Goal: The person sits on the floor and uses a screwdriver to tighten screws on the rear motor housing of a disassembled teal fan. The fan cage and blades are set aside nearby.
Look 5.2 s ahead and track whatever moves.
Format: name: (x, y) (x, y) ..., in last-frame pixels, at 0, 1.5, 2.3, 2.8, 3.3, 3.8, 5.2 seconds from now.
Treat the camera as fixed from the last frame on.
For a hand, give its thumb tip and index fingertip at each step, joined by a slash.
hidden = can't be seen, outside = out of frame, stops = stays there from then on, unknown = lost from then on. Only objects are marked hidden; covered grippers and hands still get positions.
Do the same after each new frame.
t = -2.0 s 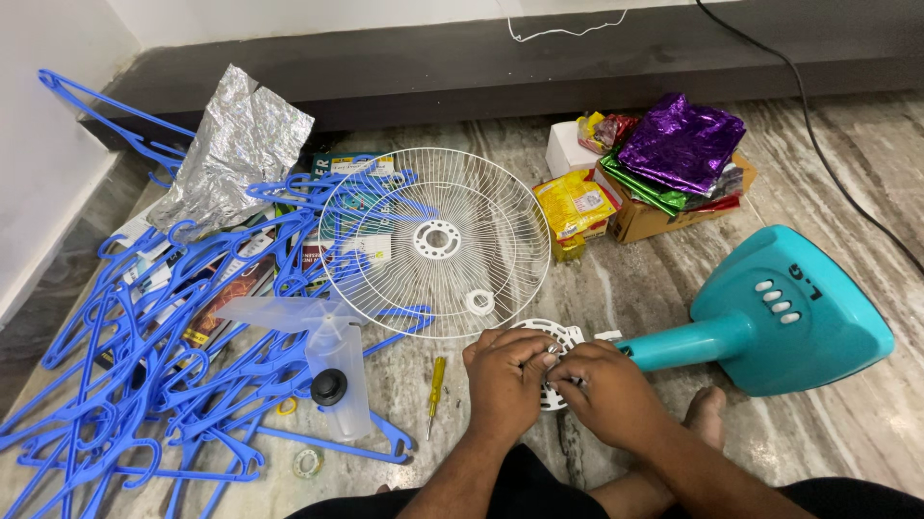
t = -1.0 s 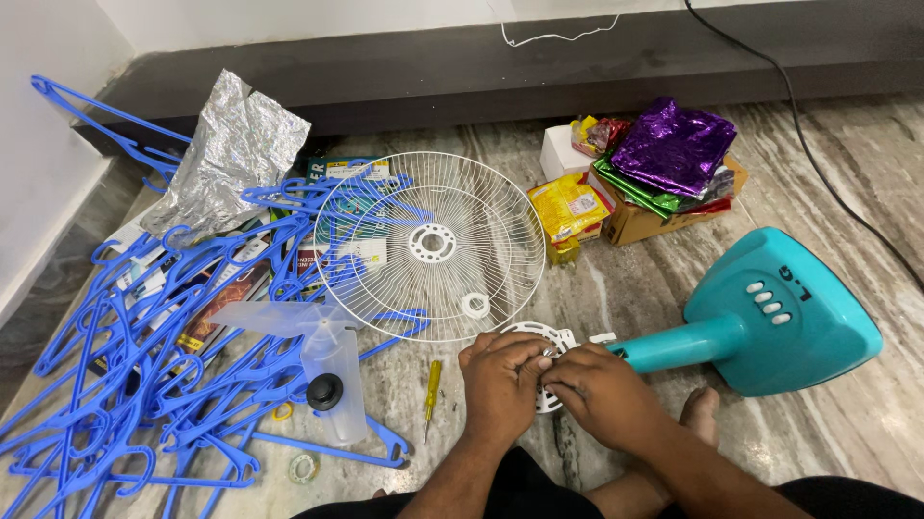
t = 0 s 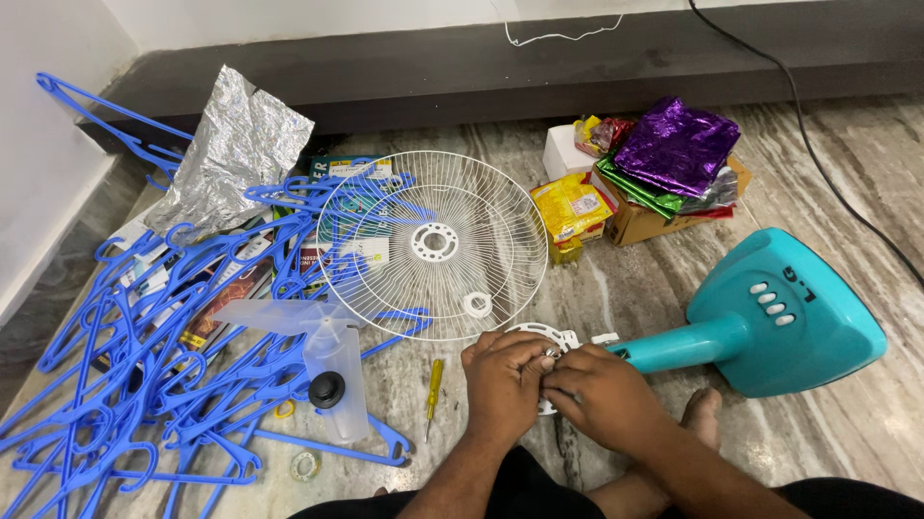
right hand: (552, 401)/(548, 389) (553, 395)/(550, 389) (548, 421)/(548, 380) (550, 419)/(547, 378) (549, 419)/(548, 390) (549, 418)/(549, 397) (550, 394)/(553, 384)

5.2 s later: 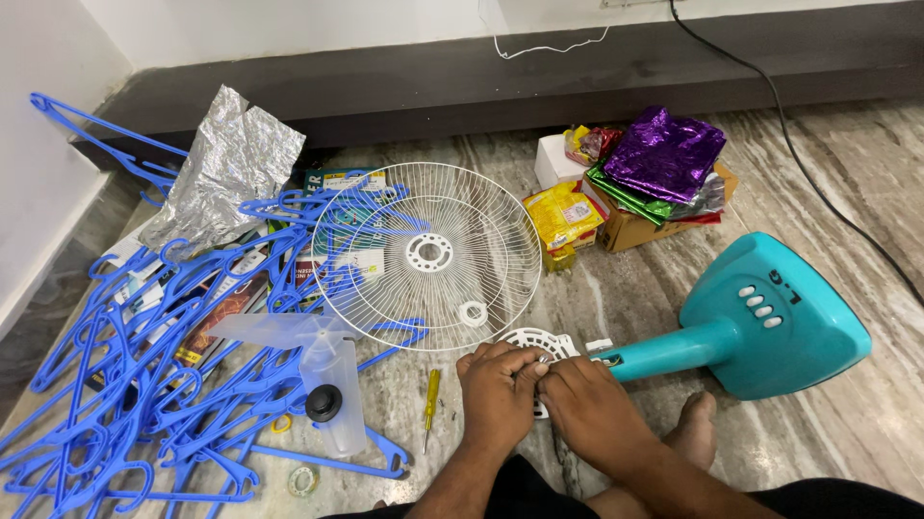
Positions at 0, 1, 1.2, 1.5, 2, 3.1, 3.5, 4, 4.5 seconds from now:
right hand: (546, 403)/(549, 393) (581, 354)/(571, 345) (586, 358)/(581, 345) (559, 389)/(562, 384) (558, 398)/(557, 389) (554, 405)/(549, 394) stops

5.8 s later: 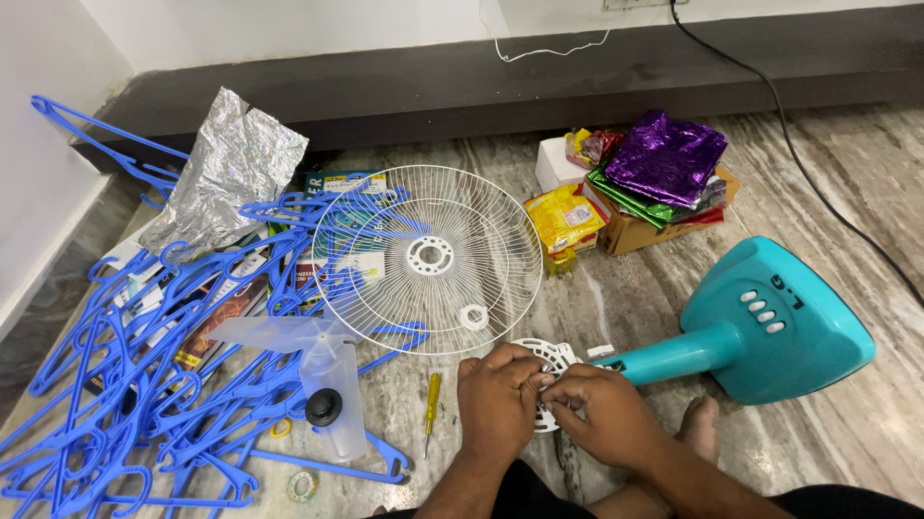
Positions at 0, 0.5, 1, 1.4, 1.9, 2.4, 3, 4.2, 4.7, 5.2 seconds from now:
yellow-handled screwdriver: (432, 409) (432, 409) (432, 409) (432, 409) (432, 409) (432, 401) (432, 395) (524, 365) (534, 375) (538, 373)
left hand: (549, 377)/(544, 370) (549, 378)/(546, 372) (551, 377)/(549, 375) (555, 381)/(553, 375) (557, 385)/(550, 375) (452, 374)/(436, 354) (433, 410)/(417, 407) (543, 397)/(538, 367) (555, 388)/(540, 377) (553, 385)/(545, 376)
right hand: (555, 411)/(547, 401) (559, 419)/(549, 409) (550, 402)/(546, 373) (546, 397)/(545, 373) (546, 388)/(548, 383) (542, 391)/(541, 381) (546, 390)/(543, 379) (546, 388)/(545, 378) (550, 384)/(566, 388) (546, 387)/(573, 390)

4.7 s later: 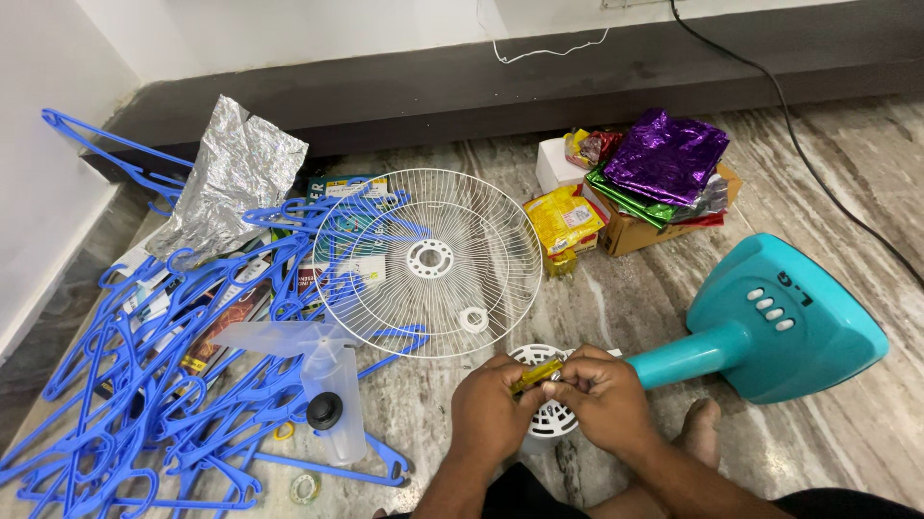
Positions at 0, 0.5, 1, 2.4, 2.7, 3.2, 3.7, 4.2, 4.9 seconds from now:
yellow-handled screwdriver: (531, 379) (535, 378) (538, 384) (564, 407) stops
right hand: (548, 388)/(565, 392) (545, 391)/(571, 394) (553, 379)/(546, 366) (547, 416)/(547, 406) (553, 423)/(552, 410) (556, 415)/(555, 405) (551, 418)/(551, 404) (556, 423)/(549, 410) (550, 414)/(547, 399)

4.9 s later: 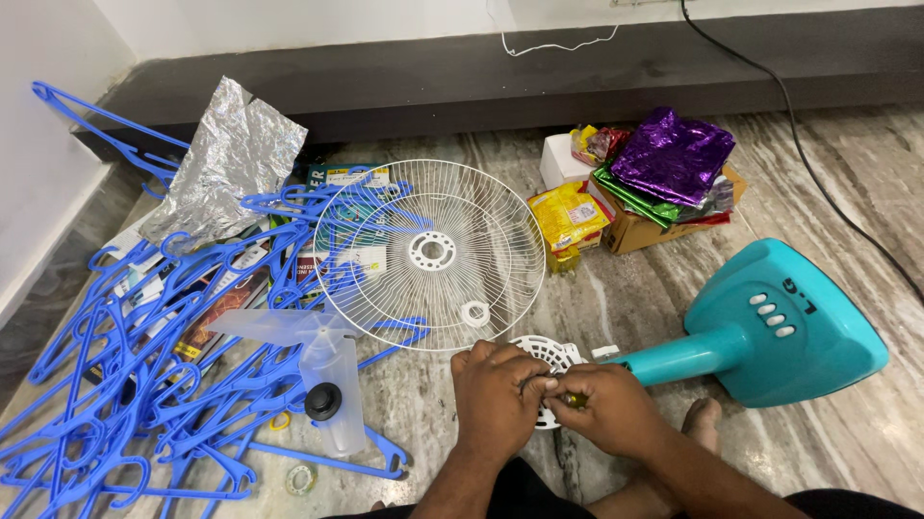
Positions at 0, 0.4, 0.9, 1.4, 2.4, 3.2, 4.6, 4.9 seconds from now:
yellow-handled screwdriver: (570, 398) (571, 394) (573, 393) (573, 400) (572, 406) (576, 395) (569, 413) (566, 423)

